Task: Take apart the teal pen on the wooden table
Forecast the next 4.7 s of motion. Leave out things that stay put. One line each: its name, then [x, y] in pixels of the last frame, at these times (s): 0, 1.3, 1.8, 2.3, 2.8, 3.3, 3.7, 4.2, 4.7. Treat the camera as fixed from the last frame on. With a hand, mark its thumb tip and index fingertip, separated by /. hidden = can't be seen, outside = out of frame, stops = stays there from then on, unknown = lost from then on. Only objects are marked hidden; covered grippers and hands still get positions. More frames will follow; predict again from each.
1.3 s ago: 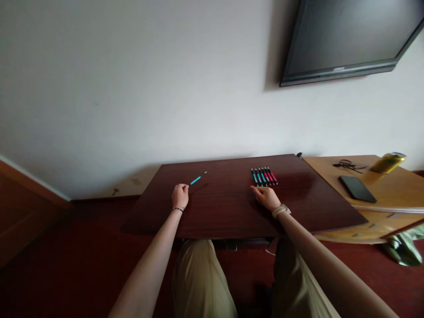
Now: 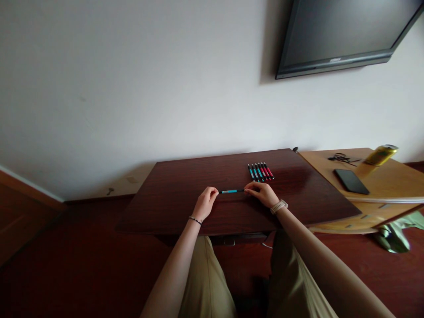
right hand: [246, 190]/[245, 190] [247, 191]/[247, 191] [246, 191]/[245, 190] [246, 191]/[244, 190] [246, 191]/[246, 190] [251, 187]/[250, 186] [250, 190]/[247, 188] [252, 186]/[249, 180] [244, 194]/[241, 192]

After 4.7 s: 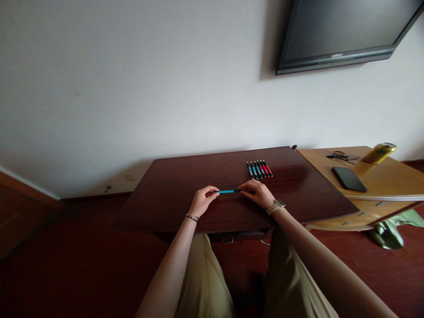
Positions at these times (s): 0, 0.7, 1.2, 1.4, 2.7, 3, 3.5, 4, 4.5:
left hand: [219, 193]/[219, 192] [218, 192]/[218, 189] [219, 193]/[218, 190] [217, 190]/[218, 196] [218, 193]/[218, 190] [216, 189]/[215, 197] [209, 186]/[211, 190] [217, 192]/[218, 194] [221, 198]/[224, 196]

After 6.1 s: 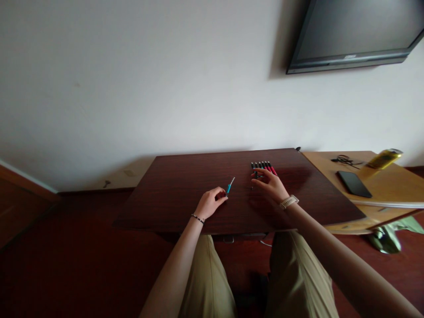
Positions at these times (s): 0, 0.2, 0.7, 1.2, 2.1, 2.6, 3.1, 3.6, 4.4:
black pen grip section: [256, 175] [252, 178] [247, 187] stops
right hand: [254, 181]/[254, 170] [250, 185]/[250, 173] [248, 193]/[246, 183] [248, 193]/[244, 183] [247, 193]/[245, 183] [245, 192]/[243, 178] [248, 184]/[245, 177] [237, 178]/[235, 167] [243, 166]/[243, 155]

